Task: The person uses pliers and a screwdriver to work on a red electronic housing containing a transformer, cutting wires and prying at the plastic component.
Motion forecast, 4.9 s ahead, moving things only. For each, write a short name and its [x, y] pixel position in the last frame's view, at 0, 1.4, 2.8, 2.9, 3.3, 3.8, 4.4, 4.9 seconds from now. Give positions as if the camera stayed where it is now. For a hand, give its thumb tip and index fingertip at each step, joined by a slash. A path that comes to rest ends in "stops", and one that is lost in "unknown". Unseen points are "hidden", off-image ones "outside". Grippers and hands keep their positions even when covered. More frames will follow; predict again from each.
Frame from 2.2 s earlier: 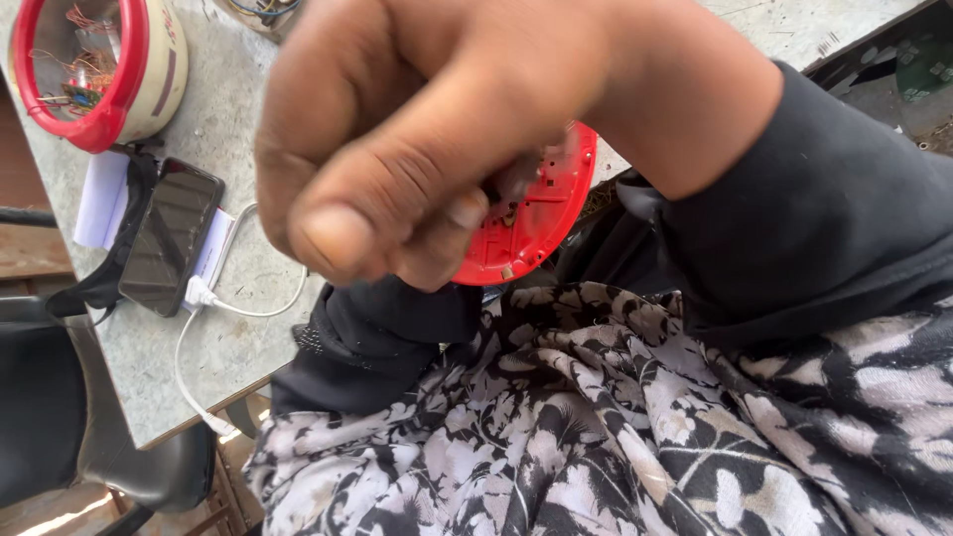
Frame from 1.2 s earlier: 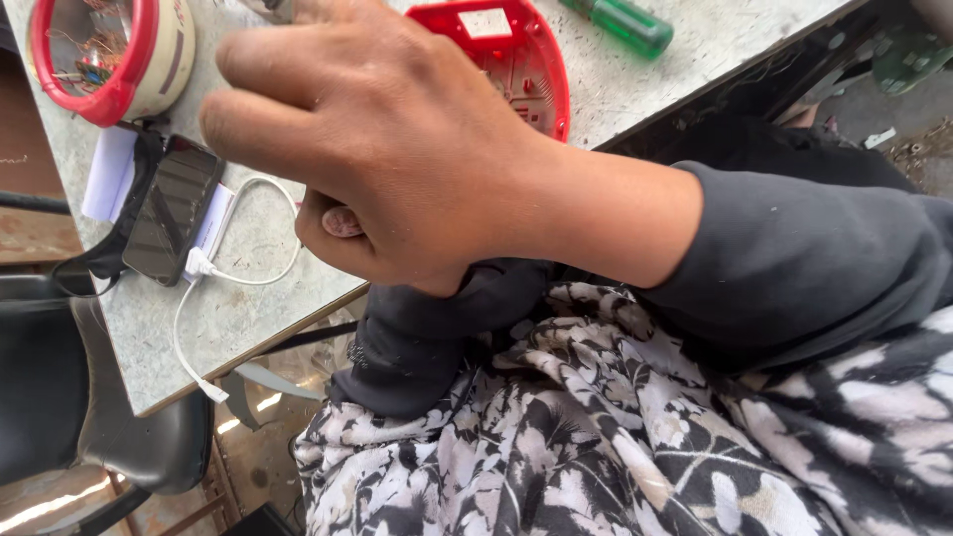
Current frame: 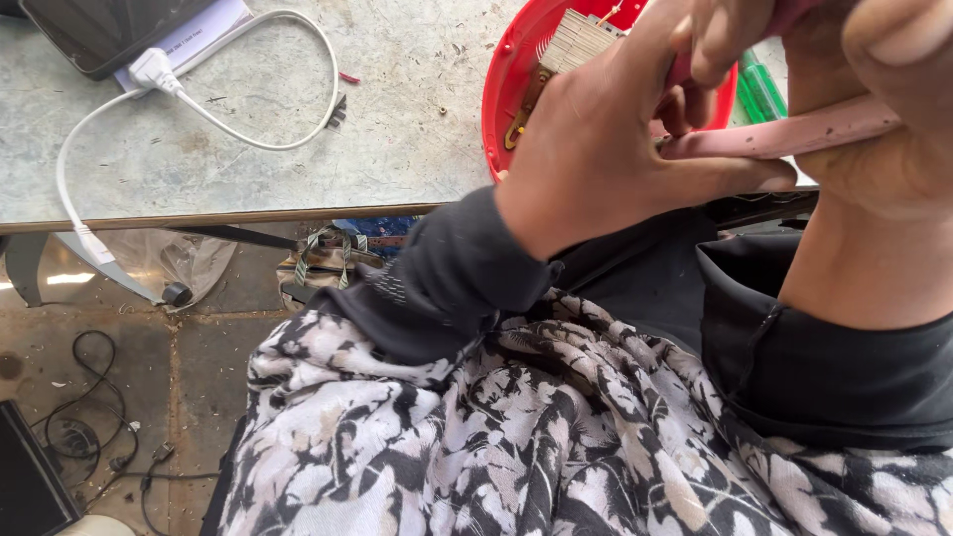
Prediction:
red plastic housing with transformer: [581, 74] [581, 74] [581, 74] [581, 74] [581, 74] [560, 78] [549, 94] [659, 61]
pink-handled pliers: [730, 104] [590, 82] [611, 92] [605, 103] [564, 114] [620, 70] [542, 142] [585, 147]
left hand: [761, 174]/[720, 16] [634, 108]/[649, 58] [652, 73]/[676, 36] [628, 94]/[641, 61] [573, 104]/[596, 55] [657, 87]/[676, 23] [574, 135]/[565, 90] [619, 142]/[573, 84]
right hand: [828, 86]/[756, 44] [672, 181]/[687, 148] [762, 149]/[832, 89] [707, 171]/[743, 113] [602, 199]/[653, 120] [618, 143]/[615, 104] [591, 162]/[617, 99] [738, 64]/outside

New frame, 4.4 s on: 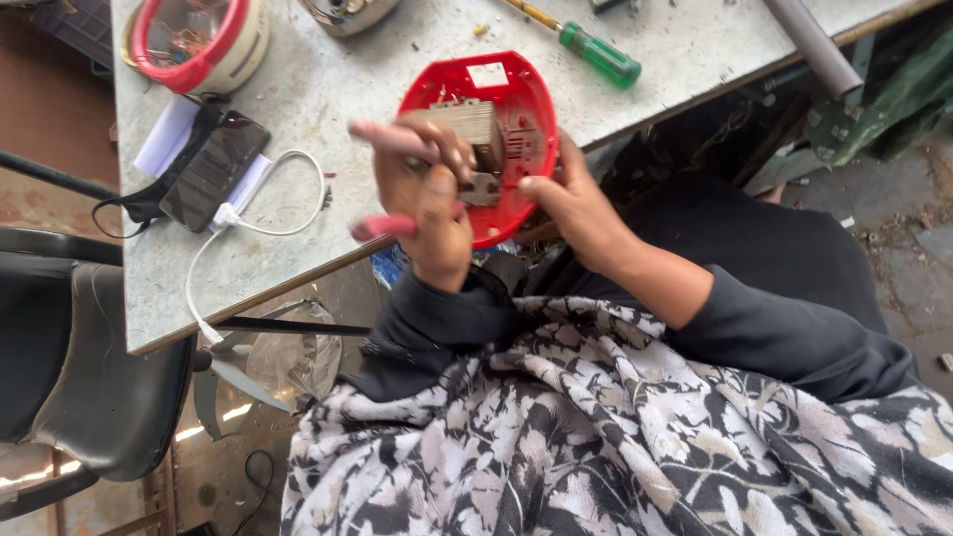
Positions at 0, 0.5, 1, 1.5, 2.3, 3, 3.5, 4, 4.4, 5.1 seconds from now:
red plastic housing with transformer: [481, 146] [515, 89] [473, 78] [491, 28] [485, 55] [477, 53] [494, 48] [492, 48] [475, 64] [477, 54]
pink-handled pliers: [429, 182] [474, 172] [485, 157] [522, 122] [553, 156] [526, 150] [513, 144] [603, 170] [549, 167] [566, 136]
left hand: [448, 167]/[431, 139] [498, 157]/[440, 132] [534, 149]/[459, 131] [577, 101]/[506, 84] [637, 165]/[515, 125] [519, 221]/[494, 70] [493, 165]/[497, 80] [597, 207]/[578, 109] [546, 174]/[552, 130] [556, 133]/[569, 89]
right hand: [529, 183]/[543, 126] [574, 59]/outside [501, 24]/outside outside [582, 81]/outside [577, 24]/outside [596, 7]/outside [595, 12]/outside [582, 42]/outside [595, 29]/outside

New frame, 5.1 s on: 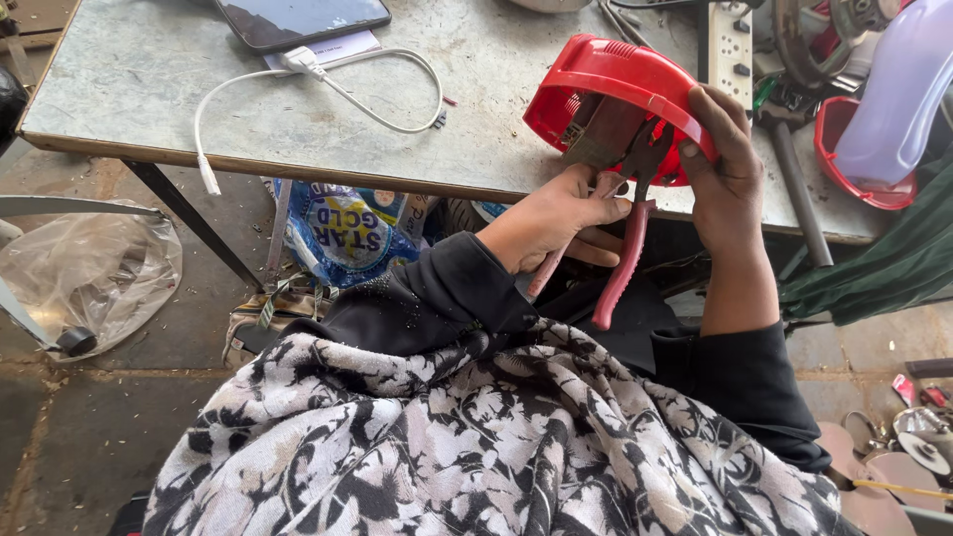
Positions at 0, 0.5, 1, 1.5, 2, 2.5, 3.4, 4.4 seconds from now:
red plastic housing with transformer: [619, 109] [618, 107] [614, 108] [616, 110] [613, 110] [607, 143] [593, 197] [595, 195]
pink-handled pliers: [618, 205] [620, 210] [616, 211] [617, 216] [622, 220] [609, 278] [528, 348] [556, 336]
left hand: [625, 200]/[629, 175] [619, 203]/[637, 185] [623, 168]/[644, 172] [633, 165]/[654, 176] [649, 138]/[674, 180] [660, 199]/[666, 223] [586, 310]/[575, 314] [559, 369]/[564, 353]
right hand: [679, 147]/[690, 95] [676, 147]/[686, 95] [673, 148]/[683, 94] [674, 150]/[686, 98] [680, 151]/[692, 98] [729, 230]/[760, 172] [688, 285]/[689, 242] [630, 312]/[638, 267]

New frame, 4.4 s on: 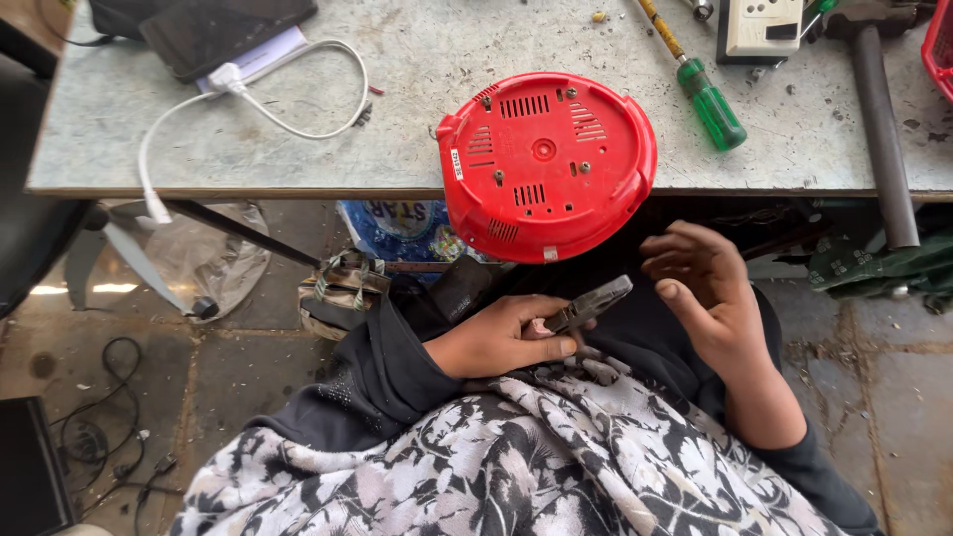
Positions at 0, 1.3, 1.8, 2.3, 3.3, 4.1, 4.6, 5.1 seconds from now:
pink-handled pliers: [573, 313] [601, 324] [609, 327] [612, 326] [637, 300] [617, 341] [778, 268] outside
left hand: [571, 350]/[585, 329] [608, 358]/[631, 334] [615, 363]/[638, 336] [615, 361]/[637, 333] [629, 345]/[649, 282] [552, 250]/[525, 167] [559, 241]/[494, 136] [587, 236]/[529, 130]
right hand: [662, 284]/[677, 228] [577, 367]/[563, 333] [582, 366]/[568, 336] [585, 366]/[569, 336] [614, 327]/[606, 307] [644, 415]/[600, 339] [789, 356]/[779, 263] [903, 126]/[929, 16]

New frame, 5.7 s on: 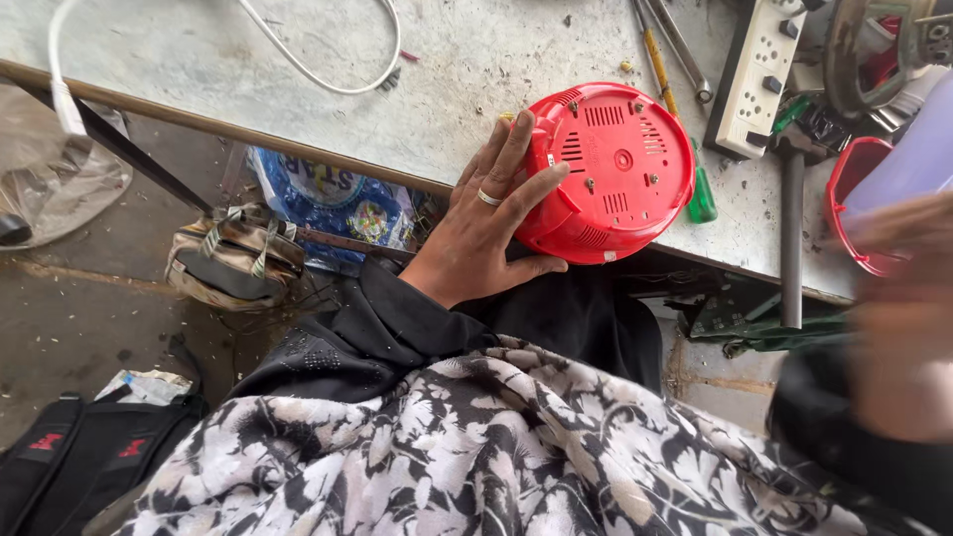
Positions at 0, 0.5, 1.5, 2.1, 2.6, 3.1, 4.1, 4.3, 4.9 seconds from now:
red plastic housing with transformer: [608, 173] [608, 173] [608, 173] [608, 173] [638, 148] [583, 76] [604, 73] stops
pink-handled pliers: [838, 183] [795, 182] [751, 208] [769, 214] [687, 261] [587, 236] [601, 201] [568, 200] [533, 195]
left hand: [562, 273]/[562, 168] [513, 265]/[493, 128] [457, 244]/[415, 144] [552, 288]/[578, 224] [544, 209]/[571, 112] [511, 8]/outside [586, 296]/[567, 209] [548, 248]/[543, 191] [521, 366]/[503, 214]
right hand: [813, 235]/[845, 190] [781, 226]/[808, 172] [757, 262]/[721, 215] [763, 278]/[735, 232] [699, 306]/[662, 252] [612, 285]/[582, 237] [604, 268]/[587, 217] [566, 261]/[545, 221] [554, 219]/[526, 216]

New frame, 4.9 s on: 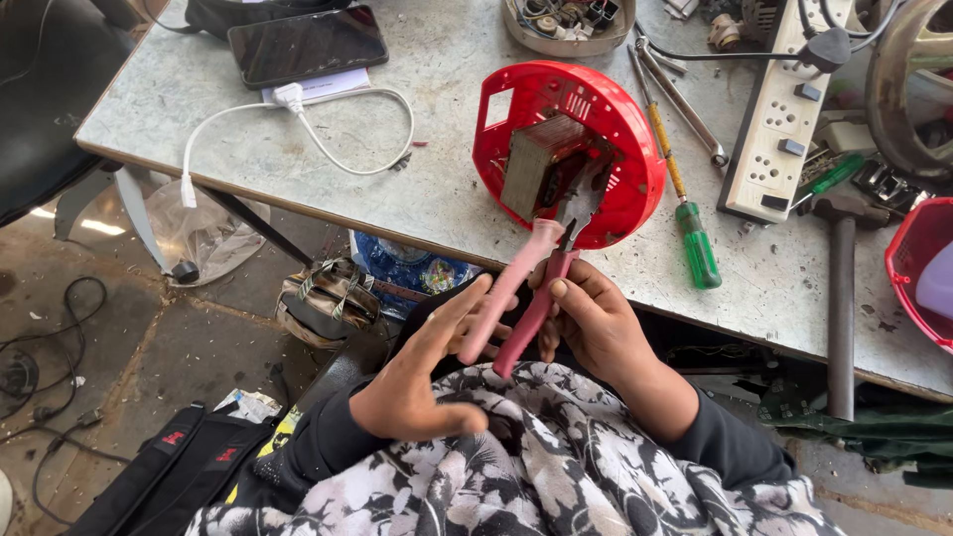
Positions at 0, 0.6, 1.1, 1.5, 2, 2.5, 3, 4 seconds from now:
red plastic housing with transformer: [569, 153] [569, 153] [569, 153] [569, 153] [569, 153] [572, 154] [591, 171] [599, 167]
pink-handled pliers: [545, 261] [548, 254] [546, 246] [552, 239] [544, 221] [525, 220] [534, 242] [550, 237]
left hand: [483, 421]/[481, 277] [483, 337]/[494, 264] [464, 302]/[483, 243] [500, 384]/[492, 237] [572, 306]/[499, 235] [530, 261]/[443, 185] [540, 280]/[469, 208] [561, 247]/[522, 201]
right hand: [563, 284]/[540, 280] [571, 284]/[549, 286] [571, 273]/[548, 281] [587, 258]/[553, 269] [569, 265]/[550, 261] [621, 220]/[672, 153] [620, 265]/[695, 197] [612, 264]/[693, 195]

